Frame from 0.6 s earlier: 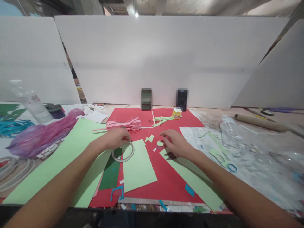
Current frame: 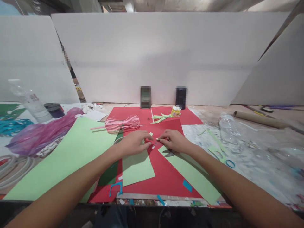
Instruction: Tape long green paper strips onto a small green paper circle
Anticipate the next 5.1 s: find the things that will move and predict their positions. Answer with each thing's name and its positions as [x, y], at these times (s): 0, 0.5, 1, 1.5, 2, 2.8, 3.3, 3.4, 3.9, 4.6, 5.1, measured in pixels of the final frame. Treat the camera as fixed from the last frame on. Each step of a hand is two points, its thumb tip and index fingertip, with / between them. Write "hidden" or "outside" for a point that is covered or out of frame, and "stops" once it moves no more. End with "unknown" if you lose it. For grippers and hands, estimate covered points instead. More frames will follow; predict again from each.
white tape roll: [122, 148] [122, 148] [122, 148] [136, 142] [153, 133] [155, 130] [152, 129] [153, 130] [154, 130] [151, 134] [152, 131]
left hand: [151, 144]/[153, 142] [149, 144]/[150, 142] [137, 137]/[138, 133] unknown
right hand: [160, 141]/[160, 143] [159, 141]/[159, 142] [161, 139]/[160, 139] [159, 139]/[158, 138] [156, 135]/[158, 142] [156, 139]/[153, 142] [160, 134]/[156, 131] [159, 134]/[156, 132] [161, 132]/[158, 132] [157, 136]/[154, 135] [157, 134]/[156, 134]

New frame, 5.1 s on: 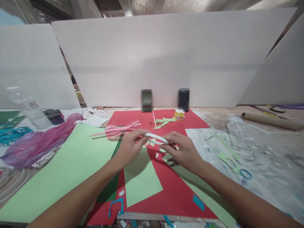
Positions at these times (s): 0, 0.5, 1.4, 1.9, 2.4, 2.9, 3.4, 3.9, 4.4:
white tape roll: [156, 139] [158, 144] [158, 149] [146, 156] [144, 159] [147, 158] [147, 160] [147, 160] [158, 161]
pink thread snips: [175, 161] [175, 161] [175, 161] [175, 161] [176, 152] [161, 145] [159, 146] [159, 147] [178, 135]
left hand: [149, 137]/[152, 136] [154, 145]/[160, 141] [153, 149]/[159, 148] [149, 142]/[150, 143] [146, 140]/[147, 142] [146, 140]/[147, 142] [147, 141]/[149, 143] [147, 141]/[150, 144] [145, 135]/[146, 137]
right hand: [162, 144]/[161, 144] [162, 148]/[157, 143] [160, 150]/[158, 149] [164, 150]/[168, 157] [178, 157]/[182, 156] [161, 148]/[159, 149] [158, 149]/[158, 150] [159, 148]/[157, 150] [176, 139]/[174, 137]

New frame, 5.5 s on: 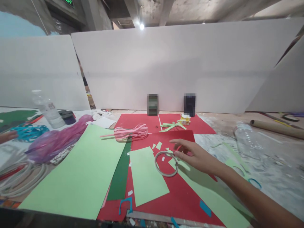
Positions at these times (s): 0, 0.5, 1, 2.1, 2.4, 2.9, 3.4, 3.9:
white tape roll: [166, 163] [163, 163] [159, 164] [165, 169] [173, 165] stops
small green paper circle: [170, 153] [170, 153] [170, 153] [170, 153] [157, 149] [157, 152] [164, 146] [165, 146]
small piece of white tape: hidden [114, 148] [148, 139] [157, 141] [161, 142] [169, 140] [171, 138] hidden
right hand: [175, 152]/[170, 145] [169, 174]/[171, 173] [168, 175]/[169, 180] [172, 184]/[176, 188] [167, 142]/[164, 152] [168, 141]/[169, 144] [168, 144]/[172, 142] [170, 144]/[169, 146]

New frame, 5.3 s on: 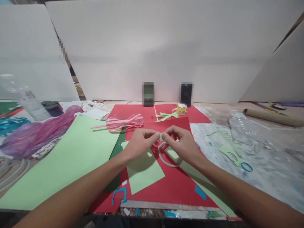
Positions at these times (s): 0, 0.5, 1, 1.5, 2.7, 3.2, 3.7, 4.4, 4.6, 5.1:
left hand: [162, 135]/[162, 143] [162, 134]/[165, 137] [162, 133]/[165, 137] [162, 134]/[163, 138] [161, 134]/[163, 138] [162, 136]/[160, 144] stops
right hand: [163, 134]/[165, 138] [164, 133]/[165, 138] [164, 132]/[165, 137] [165, 131]/[163, 139] [164, 136]/[164, 141] [164, 137]/[164, 141] [165, 136]/[166, 139] [167, 138]/[168, 143] [166, 140]/[168, 142] [164, 141]/[166, 143]

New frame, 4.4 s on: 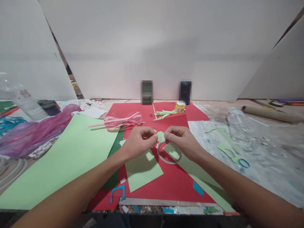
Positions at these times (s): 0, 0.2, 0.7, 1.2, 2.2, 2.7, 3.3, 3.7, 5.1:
left hand: [159, 137]/[157, 142] [159, 137]/[158, 142] [159, 136]/[158, 140] [159, 135]/[158, 140] [159, 136]/[162, 132] [158, 136]/[162, 134] [158, 136]/[161, 135] [159, 136]/[162, 135] [159, 136]/[164, 137]

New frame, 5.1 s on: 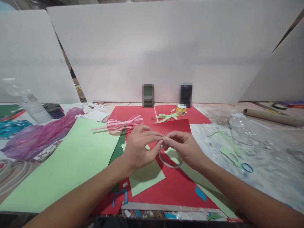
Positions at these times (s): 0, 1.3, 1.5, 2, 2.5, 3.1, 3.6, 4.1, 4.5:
right hand: [164, 139]/[164, 144] [165, 140]/[168, 144] [165, 140]/[167, 144] [164, 142]/[167, 145] [165, 145]/[166, 148] stops

